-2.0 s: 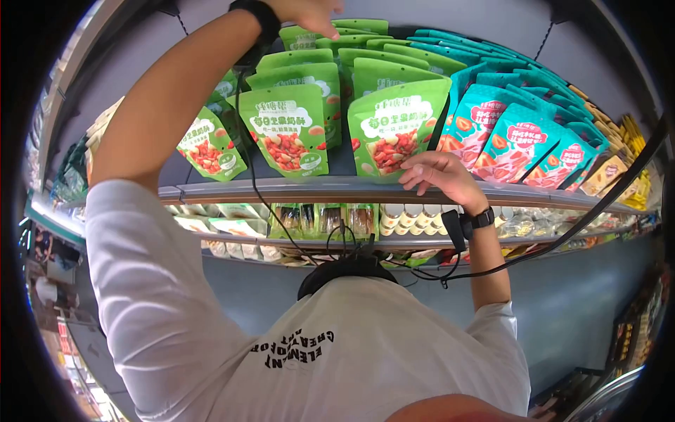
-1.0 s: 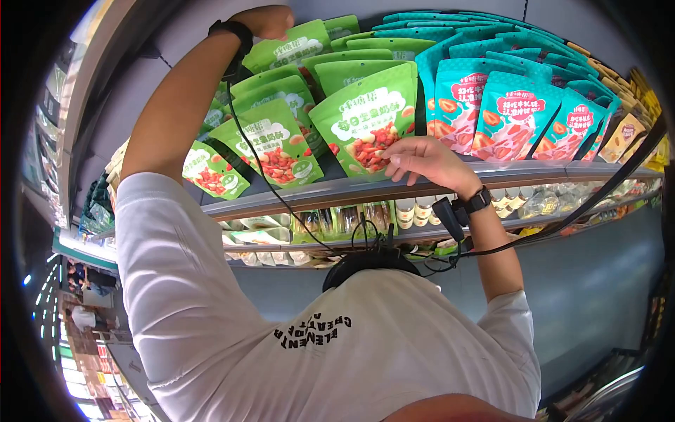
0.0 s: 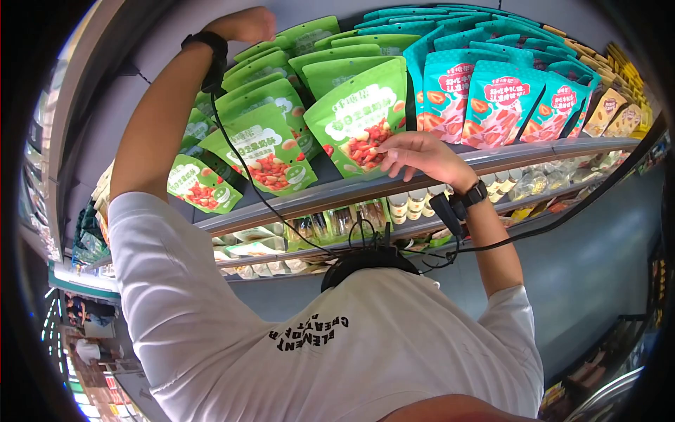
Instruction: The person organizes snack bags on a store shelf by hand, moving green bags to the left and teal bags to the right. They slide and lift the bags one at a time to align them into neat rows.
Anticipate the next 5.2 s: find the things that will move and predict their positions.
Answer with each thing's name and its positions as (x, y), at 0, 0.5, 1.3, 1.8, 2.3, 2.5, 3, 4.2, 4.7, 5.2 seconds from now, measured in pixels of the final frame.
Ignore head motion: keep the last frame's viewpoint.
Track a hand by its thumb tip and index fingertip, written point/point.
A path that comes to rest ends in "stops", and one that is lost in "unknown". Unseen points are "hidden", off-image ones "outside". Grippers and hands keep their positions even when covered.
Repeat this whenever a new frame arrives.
green snack bag: (359, 120) (359, 120) (359, 120) (359, 120) (359, 120) (359, 120) (359, 120) (359, 120) (359, 120) (348, 129)
green snack bag: (340, 73) (340, 73) (340, 73) (340, 73) (340, 73) (340, 73) (340, 73) (340, 70) (351, 72) (364, 74)
green snack bag: (311, 35) (315, 37) (321, 40) (319, 40) (335, 40) (335, 40) hidden hidden hidden hidden
left hand: (265, 32)/(267, 38) (340, 43)/(332, 39) (296, 27)/(293, 26) (302, 40)/(306, 34) (317, 42)/(312, 36) (311, 40)/(308, 36) (312, 44)/(302, 34) (331, 65)/(317, 56) (362, 81)/(332, 78) (324, 97)/(307, 89)
right hand: (391, 151)/(378, 152) (391, 153)/(378, 152) (388, 151)/(382, 157) (387, 151)/(382, 158) (389, 152)/(382, 157) (388, 150)/(384, 158) (387, 150)/(381, 157) (385, 158)/(374, 155) (385, 155)/(375, 153) (371, 169)/(360, 163)

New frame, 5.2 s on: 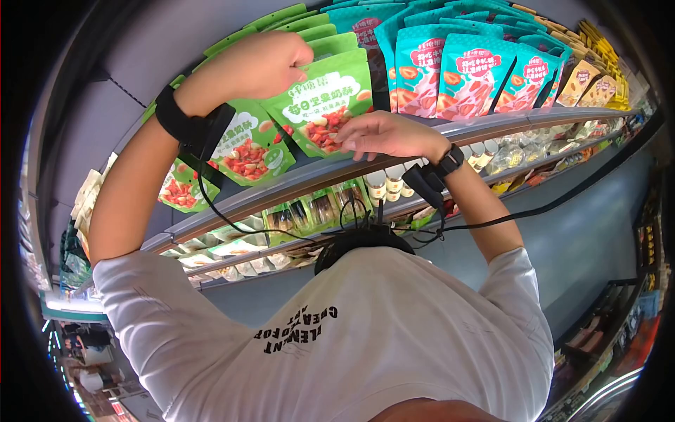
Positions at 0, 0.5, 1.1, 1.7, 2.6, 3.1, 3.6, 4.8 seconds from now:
teal strawberry snack bag: (475, 78) (475, 78) (475, 78) (476, 79) (473, 76) (463, 77) (463, 62) (444, 67)
teal strawberry snack bag: (420, 70) (420, 70) (420, 70) (420, 70) (429, 69) (419, 60) (419, 67) (495, 83)
left hand: (296, 76)/(279, 70) (292, 74)/(290, 60) (265, 169)/(265, 139) (371, 227)/(370, 211) (429, 83)/(394, 72) (424, 87)/(402, 74) (417, 84)/(414, 84) (433, 95)/(424, 96)
right hand: (348, 145)/(336, 142) (411, 124)/(396, 122) (537, 75)/(533, 62) (507, 54)/(502, 33) (488, 47)/(485, 42) (467, 42)/(468, 43) (474, 20)/(468, 23) (462, 27)/(463, 24)

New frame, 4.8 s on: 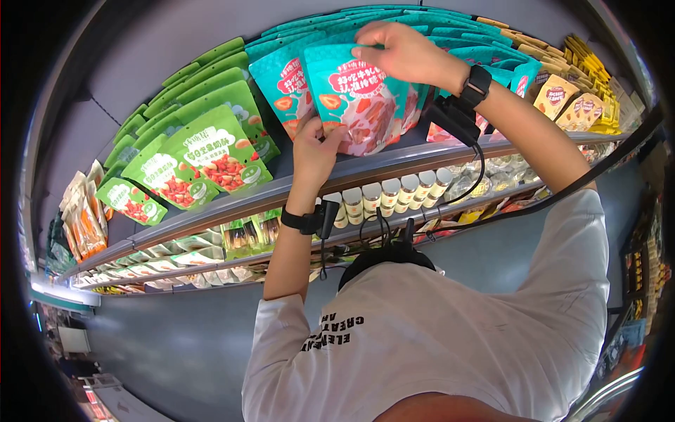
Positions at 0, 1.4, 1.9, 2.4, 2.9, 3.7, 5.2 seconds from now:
teal strawberry snack bag: (352, 97) (317, 115) (319, 118) (316, 110) stops
teal strawberry snack bag: (401, 111) (401, 111) (401, 111) (402, 91) (399, 105) (396, 98) (396, 98)
left hand: (342, 129)/(334, 129) (309, 140)/(279, 123) (314, 144)/(270, 126) (315, 144)/(269, 125) (311, 143)/(268, 125) (311, 144)/(272, 126) (311, 143)/(274, 125)
right hand: (354, 51)/(363, 46) (303, 76)/(305, 69) (394, 41)/(394, 32) (408, 51)/(408, 48) (405, 68)/(403, 63) (380, 36)/(385, 27) (377, 25)/(375, 23)

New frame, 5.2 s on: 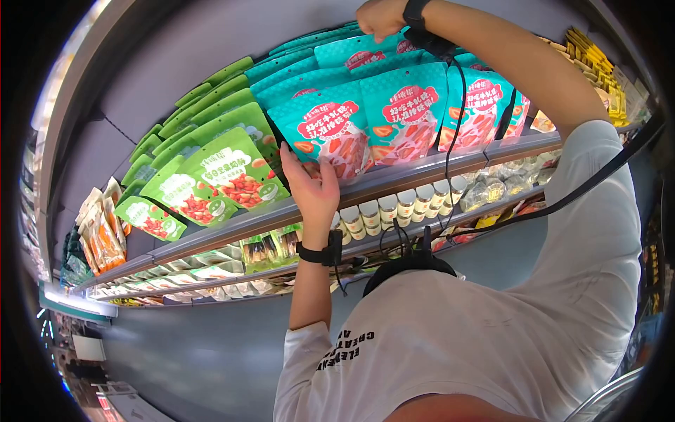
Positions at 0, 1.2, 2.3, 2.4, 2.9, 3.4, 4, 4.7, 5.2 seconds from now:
teal strawberry snack bag: (517, 114) (517, 114) (530, 99) (528, 99) (531, 101) (542, 102) (541, 101) (539, 104) (536, 103)
teal strawberry snack bag: hidden hidden hidden hidden (511, 78) (542, 68) (532, 99) (546, 70) (547, 69)
left hand: (324, 159)/(287, 144) (324, 160)/(288, 144) (499, 81)/(503, 60) (513, 86)/(513, 72) (512, 82)/(500, 73) (529, 55)/(525, 55) (538, 67)/(518, 66) (548, 82)/(540, 71) (544, 82)/(539, 69)
right hand: (380, 38)/(378, 36) (437, 21)/(445, 20) (535, 76)/(529, 61) (534, 77)/(528, 62) (541, 79)/(539, 71) (551, 77)/(551, 75) (551, 76)/(554, 78) (545, 80)/(551, 81) (546, 77)/(547, 75)

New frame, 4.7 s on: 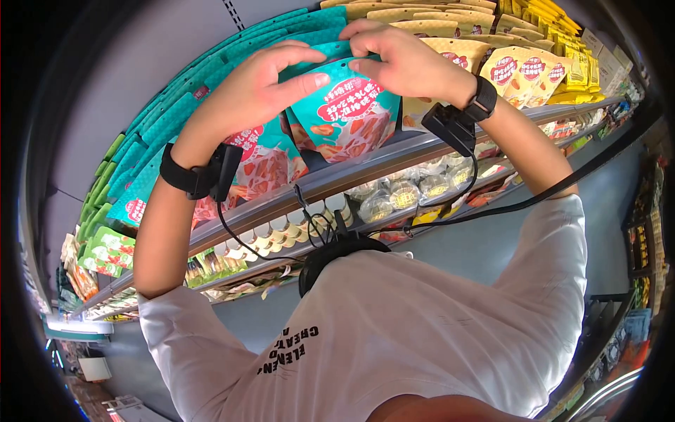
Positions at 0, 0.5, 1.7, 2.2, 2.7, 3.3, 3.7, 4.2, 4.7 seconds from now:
teal strawberry snack bag: (348, 111) (342, 112) (331, 110) (335, 112) (340, 108) (337, 105) (344, 104) stops
teal strawberry snack bag: (316, 58) (317, 56) hidden hidden hidden (282, 107) (282, 107) hidden hidden
teal strawberry snack bag: hidden hidden hidden hidden hidden (297, 58) (297, 58) (313, 50) (319, 52)
left hand: (320, 80)/(324, 61) (312, 84)/(321, 58) (314, 78)/(297, 74) (304, 78)/(284, 80) (310, 76)/(297, 82) (234, 63)/(237, 63) (223, 98)/(216, 98) (208, 96)/(212, 87) (209, 113)/(190, 114)
right hand: (356, 65)/(371, 62) (354, 61)/(361, 56) (337, 65)/(345, 65) (335, 73)/(342, 68) (338, 68)/(353, 61) (338, 60)/(350, 53) (323, 27)/(332, 25) (327, 34)/(329, 30) (359, 21)/(361, 18)

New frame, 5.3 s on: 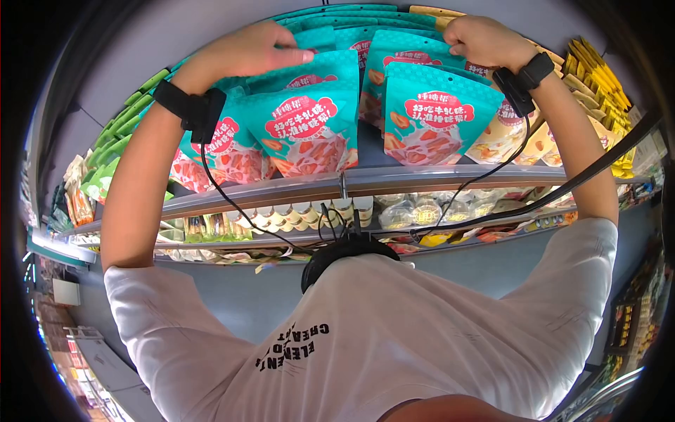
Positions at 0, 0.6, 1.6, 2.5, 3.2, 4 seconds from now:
teal strawberry snack bag: (406, 55) (396, 64) hidden hidden (420, 62) (420, 62)
teal strawberry snack bag: hidden hidden hidden hidden (291, 43) (305, 28)
left hand: (303, 62)/(279, 64) (322, 75)/(308, 69) (413, 79)/(403, 74) (409, 79)/(403, 72) (288, 27)/(281, 27) (277, 19)/(274, 21)
right hand: (456, 49)/(455, 41) (432, 57)/(445, 57) (445, 59)/(453, 54) (448, 72)/(448, 63) (454, 25)/(457, 18) (425, 15)/(444, 20)

